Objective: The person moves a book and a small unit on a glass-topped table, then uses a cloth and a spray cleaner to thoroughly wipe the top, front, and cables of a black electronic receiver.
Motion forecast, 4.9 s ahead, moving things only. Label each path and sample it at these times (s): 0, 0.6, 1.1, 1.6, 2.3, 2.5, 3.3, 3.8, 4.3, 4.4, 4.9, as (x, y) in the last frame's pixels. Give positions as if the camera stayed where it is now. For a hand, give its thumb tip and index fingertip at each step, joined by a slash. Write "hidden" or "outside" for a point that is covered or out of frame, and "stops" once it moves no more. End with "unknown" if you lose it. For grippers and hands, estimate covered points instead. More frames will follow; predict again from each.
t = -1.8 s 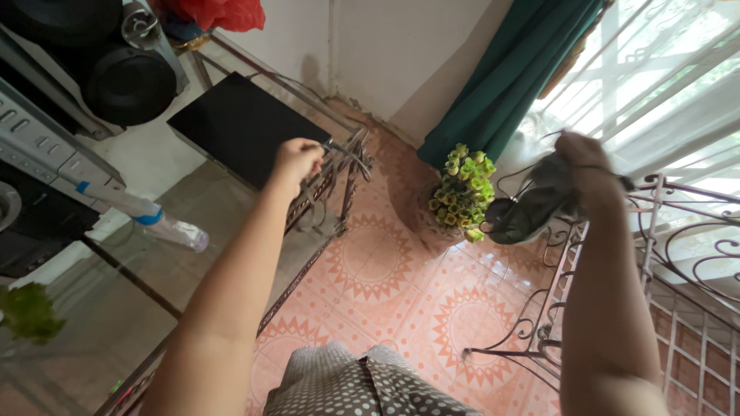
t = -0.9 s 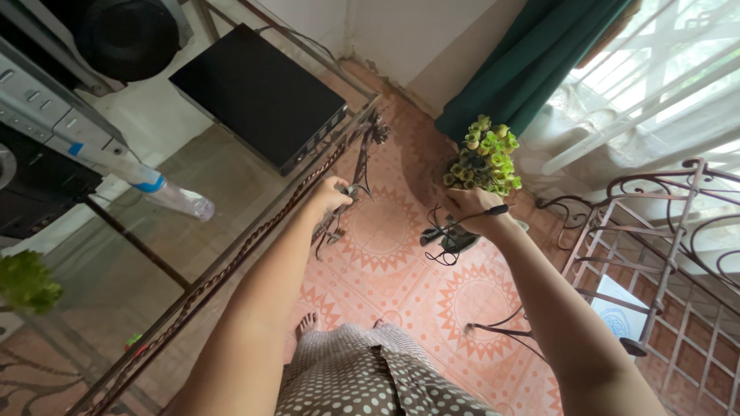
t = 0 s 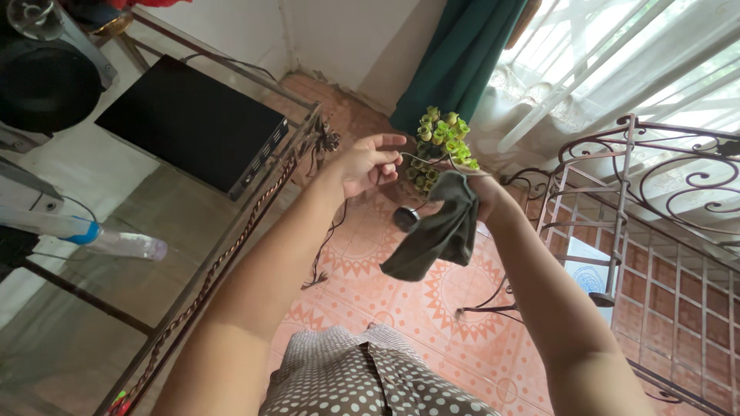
grey-green cleaning cloth: (439, 231) (482, 248) (496, 213) (511, 165) (503, 216) (498, 191) (407, 150) (417, 140) (428, 126) (432, 147) (429, 158)
black wired computer mouse: (406, 218) (432, 267) (461, 201) (477, 172) (368, 129) (391, 147) (402, 188) hidden hidden hidden (418, 178)
left hand: (395, 156)/(403, 142) (443, 207)/(452, 176) (454, 200)/(450, 189) (387, 220)/(389, 207) (395, 134)/(370, 123) (411, 147)/(398, 137) (389, 149)/(419, 144) (377, 141)/(425, 132) (388, 136)/(433, 128) (398, 140)/(434, 127) (406, 147)/(413, 161)
right hand: (451, 159)/(432, 167) (448, 216)/(445, 222) (465, 187)/(465, 186) (529, 112)/(523, 121) (498, 179)/(505, 165) (517, 147)/(508, 145) (429, 159)/(418, 148) (418, 165)/(415, 147) (422, 158)/(420, 133) (435, 129)/(427, 116) (431, 139)/(432, 128)

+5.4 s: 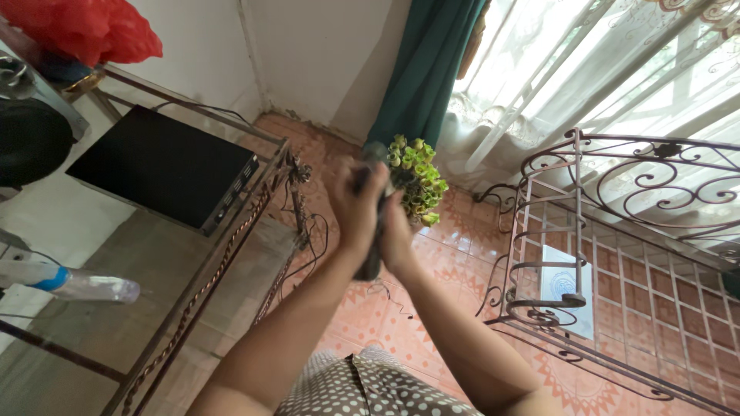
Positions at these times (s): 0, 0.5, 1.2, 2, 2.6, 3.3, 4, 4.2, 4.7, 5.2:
grey-green cleaning cloth: (375, 208) (403, 244) (407, 201) (491, 192) (426, 214) (511, 187) (453, 140) (455, 147) (422, 188) (448, 200)
black wired computer mouse: (362, 180) (273, 139) (416, 245) (380, 224) (333, 285) (366, 280) (400, 274) (372, 267) (292, 266) (317, 261)
left hand: (383, 169)/(368, 168) (237, 118)/(273, 122) (375, 175)/(384, 184) (348, 194)/(347, 204) (388, 186)/(386, 204) (374, 214)/(369, 230) (385, 208)/(377, 219) (390, 192)/(386, 202) (388, 170)/(377, 163) (363, 146)/(355, 144)
right hand: (399, 193)/(371, 185) (401, 216)/(394, 225) (388, 167)/(385, 177) (474, 156)/(469, 163) (395, 184)/(393, 191) (490, 157)/(487, 160) (449, 114)/(442, 109) (454, 105)/(439, 114) (405, 171)/(400, 170) (436, 169)/(428, 173)

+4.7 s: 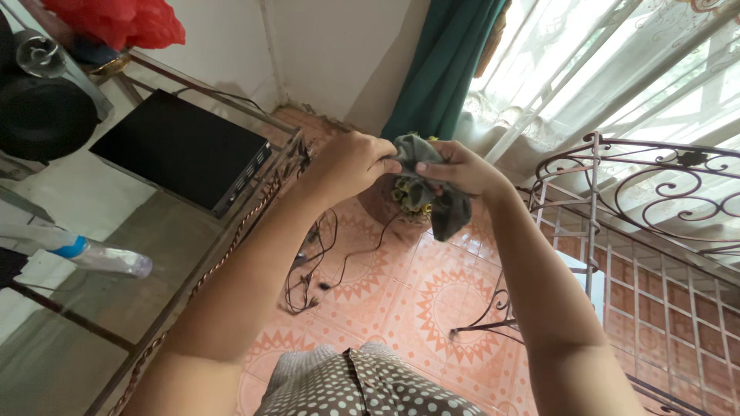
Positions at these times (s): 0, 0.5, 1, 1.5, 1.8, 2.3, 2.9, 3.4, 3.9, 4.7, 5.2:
grey-green cleaning cloth: (434, 185) (460, 199) (469, 184) (466, 145) (377, 214) (477, 249) (473, 225) (387, 258) (350, 298) (345, 263) (320, 246)
black wired computer mouse: (301, 257) (328, 250) (375, 240) (351, 236) (349, 243) (346, 249) hidden hidden (245, 289) (306, 253) (254, 272)
left hand: (401, 165)/(390, 158) (376, 139)/(368, 137) (398, 119)/(394, 115) (406, 112)/(401, 108) (403, 90)/(396, 91) (287, 62)/(283, 75) (345, 78)/(350, 86) (319, 78)/(327, 88) (266, 154)/(277, 147) (336, 300)/(318, 261) (260, 269)/(260, 268)
right hand: (418, 167)/(412, 166) (449, 166)/(440, 171) (487, 141)/(478, 148) (509, 119)/(478, 118) (395, 167)/(394, 173) (487, 198)/(480, 206) (477, 187)/(475, 175) (359, 239)/(365, 207) (331, 276)/(334, 273) (329, 232)/(338, 244) (296, 230)/(298, 235)

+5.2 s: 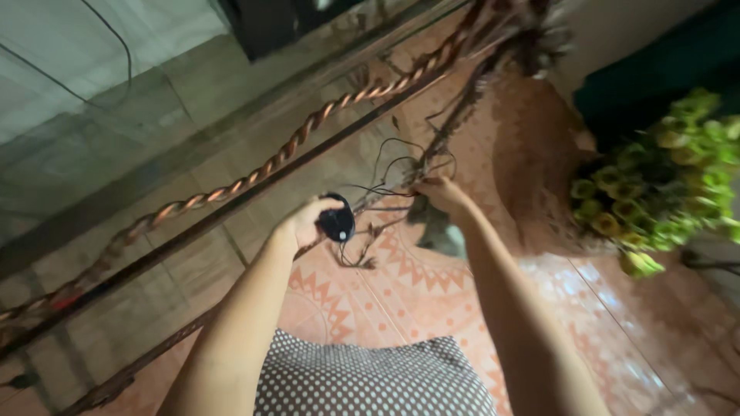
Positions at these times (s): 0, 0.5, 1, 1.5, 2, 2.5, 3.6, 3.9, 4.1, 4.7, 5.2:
grey-green cleaning cloth: (436, 226) (360, 208) (374, 216) (456, 216) (570, 276) (726, 353) outside hidden outside outside outside
black wired computer mouse: (335, 217) (290, 169) (296, 181) (367, 205) (367, 205) (367, 205) hidden hidden hidden hidden hidden
left hand: (339, 206)/(341, 202) (312, 163)/(314, 154) (321, 187)/(316, 165) (488, 158)/(474, 108) (676, 78)/(673, 72) (732, 17)/(737, 25) outside outside outside outside outside
right hand: (418, 183)/(415, 191) (362, 171)/(355, 175) (372, 179)/(372, 180) (489, 204)/(490, 196) (679, 233)/(656, 218) outside outside unknown

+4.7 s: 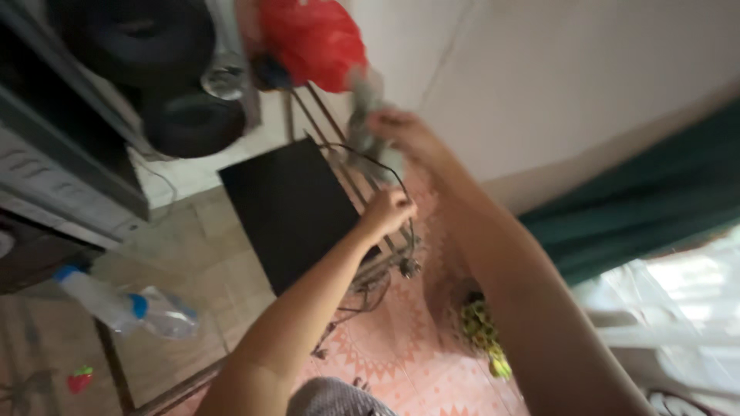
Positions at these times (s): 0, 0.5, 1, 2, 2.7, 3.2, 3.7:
grey-green cleaning cloth: (370, 125) (365, 176) (380, 186) (444, 254) (429, 314) (447, 305) (428, 319)
black receiver power cord: (399, 180) (396, 206) (415, 200) (392, 189) (425, 245) (426, 245) (388, 240)
left hand: (414, 207)/(410, 213) (335, 146)/(320, 127) (334, 149)/(322, 139) (438, 215)/(433, 212) (408, 224)/(409, 224) (419, 285)/(435, 269) (421, 272)/(420, 269)
right hand: (379, 126)/(374, 123) (340, 148)/(337, 149) (378, 163)/(378, 165) (466, 230)/(452, 229) (448, 267)/(425, 266) (462, 267)/(438, 269) (447, 286)/(433, 286)

